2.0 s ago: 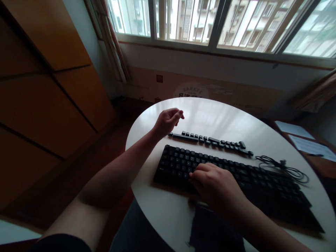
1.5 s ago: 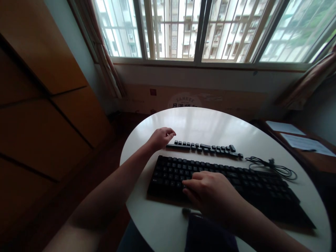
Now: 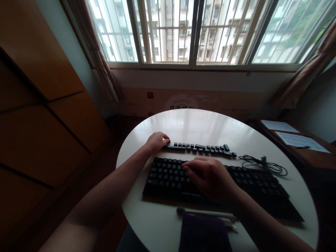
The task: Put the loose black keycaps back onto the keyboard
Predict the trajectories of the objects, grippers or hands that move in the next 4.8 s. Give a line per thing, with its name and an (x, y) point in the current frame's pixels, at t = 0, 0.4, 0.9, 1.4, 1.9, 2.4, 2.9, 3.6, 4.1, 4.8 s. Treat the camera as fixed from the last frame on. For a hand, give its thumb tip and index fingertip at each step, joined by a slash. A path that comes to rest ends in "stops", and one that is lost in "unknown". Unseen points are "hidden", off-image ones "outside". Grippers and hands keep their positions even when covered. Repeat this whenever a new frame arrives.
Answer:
small black keycap: (169, 143) (167, 142) (188, 148) (190, 157) (190, 178) (189, 187) hidden hidden hidden hidden
left hand: (169, 141)/(170, 141) (168, 141)/(169, 141) (190, 155)/(190, 147) (191, 162)/(194, 152) (181, 140)/(183, 137) (172, 131)/(174, 129) (172, 131)/(173, 129) (171, 135)/(172, 137) (176, 136)/(170, 142) (176, 141)/(175, 142)
right hand: (187, 170)/(183, 171) (187, 167)/(183, 170) (194, 160)/(189, 152) (192, 164)/(189, 159) (191, 180)/(189, 177) (191, 190)/(189, 189) (193, 193)/(192, 199) (196, 196)/(194, 200) (193, 195)/(193, 198) (205, 155)/(201, 159)

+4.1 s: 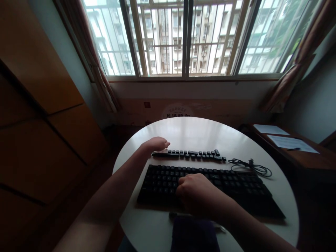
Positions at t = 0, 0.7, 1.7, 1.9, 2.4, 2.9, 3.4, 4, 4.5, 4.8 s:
small black keycap: (170, 151) (168, 151) (166, 148) (168, 143) (185, 153) (186, 152) (187, 154) (180, 187) hidden hidden
left hand: (170, 144)/(165, 150) (170, 149)/(170, 149) (168, 146)/(167, 149) (171, 141)/(171, 144) (191, 154)/(191, 156) (195, 154)/(192, 154) (192, 153)/(193, 152) (169, 131)/(170, 134) (169, 131)/(169, 134) (171, 135)/(171, 138)
right hand: (184, 199)/(185, 203) (194, 161)/(192, 165) (210, 148)/(205, 149) (205, 150)/(200, 149) (191, 158)/(190, 155) (191, 156)/(192, 155) (193, 158)/(192, 154) (189, 193)/(186, 192) (188, 195)/(191, 200) (189, 195)/(190, 201)

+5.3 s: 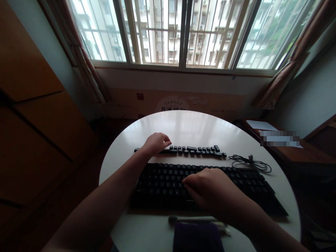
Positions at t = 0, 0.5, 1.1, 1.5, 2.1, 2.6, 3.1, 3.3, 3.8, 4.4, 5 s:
small black keycap: (171, 147) (171, 147) (171, 147) (169, 141) (189, 153) (192, 161) (191, 189) (190, 191) (189, 193) stops
left hand: (171, 143)/(170, 145) (172, 146)/(171, 148) (173, 146)/(171, 148) (172, 142)/(170, 142) (192, 155)/(189, 154) (195, 165)/(195, 160) (174, 178)/(172, 173) (174, 178)/(171, 171) (174, 178)/(171, 171) (175, 181)/(173, 172) (176, 180)/(173, 171)
right hand: (190, 187)/(192, 195) (195, 157)/(191, 156) (187, 189)/(190, 187) (188, 193)/(192, 189) (192, 163)/(193, 155) (193, 169)/(192, 166) (196, 195)/(196, 193) (195, 196)/(195, 193) (195, 197)/(198, 195) (195, 198)/(196, 194) (197, 197)/(199, 196)

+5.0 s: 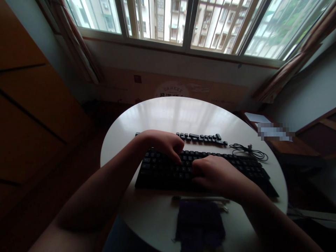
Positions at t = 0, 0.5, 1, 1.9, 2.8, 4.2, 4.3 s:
small black keycap: (178, 134) (178, 134) (178, 134) (178, 133) (172, 132) (207, 150) (212, 159)
left hand: (179, 164)/(176, 156) (180, 163)/(175, 155) (173, 123)/(174, 125) (177, 132)/(178, 134) (172, 131)/(172, 132) (188, 128)/(182, 130) (186, 125)/(179, 127)
right hand: (199, 179)/(201, 178) (198, 178)/(199, 182) (204, 175)/(195, 180) (205, 142)/(199, 136) (203, 144)/(196, 140) (209, 156)/(205, 148) (213, 165)/(209, 158)

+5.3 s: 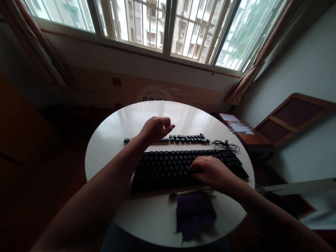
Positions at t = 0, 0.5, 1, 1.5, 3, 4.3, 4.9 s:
small black keycap: (171, 137) (171, 137) (171, 137) (171, 137) (169, 133) (198, 172) hidden
left hand: (172, 126)/(166, 131) (172, 126)/(166, 130) (165, 118)/(159, 124) (157, 112)/(152, 121) stops
right hand: (194, 175)/(189, 172) (202, 178)/(192, 168) (197, 169)/(189, 172) (174, 134)/(171, 134) (170, 136)/(169, 129) (199, 175)/(198, 171) (198, 180)/(194, 174)

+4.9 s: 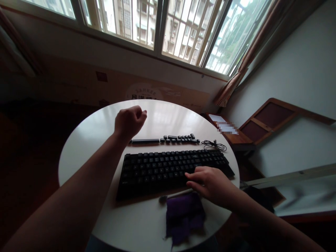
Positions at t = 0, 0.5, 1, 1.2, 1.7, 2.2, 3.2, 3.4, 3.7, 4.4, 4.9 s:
small black keycap: (165, 137) (165, 137) (165, 137) (165, 137) (165, 138) (163, 130) (192, 172) hidden hidden hidden hidden
right hand: (189, 182)/(184, 176) (187, 172)/(183, 170) (169, 135)/(167, 134) (167, 137)/(165, 136) (164, 136)/(164, 137) (163, 130)/(162, 130) (193, 174)/(189, 171) (192, 175)/(188, 171) (196, 188)/(190, 170) (190, 147)/(185, 144) (173, 135)/(174, 136)

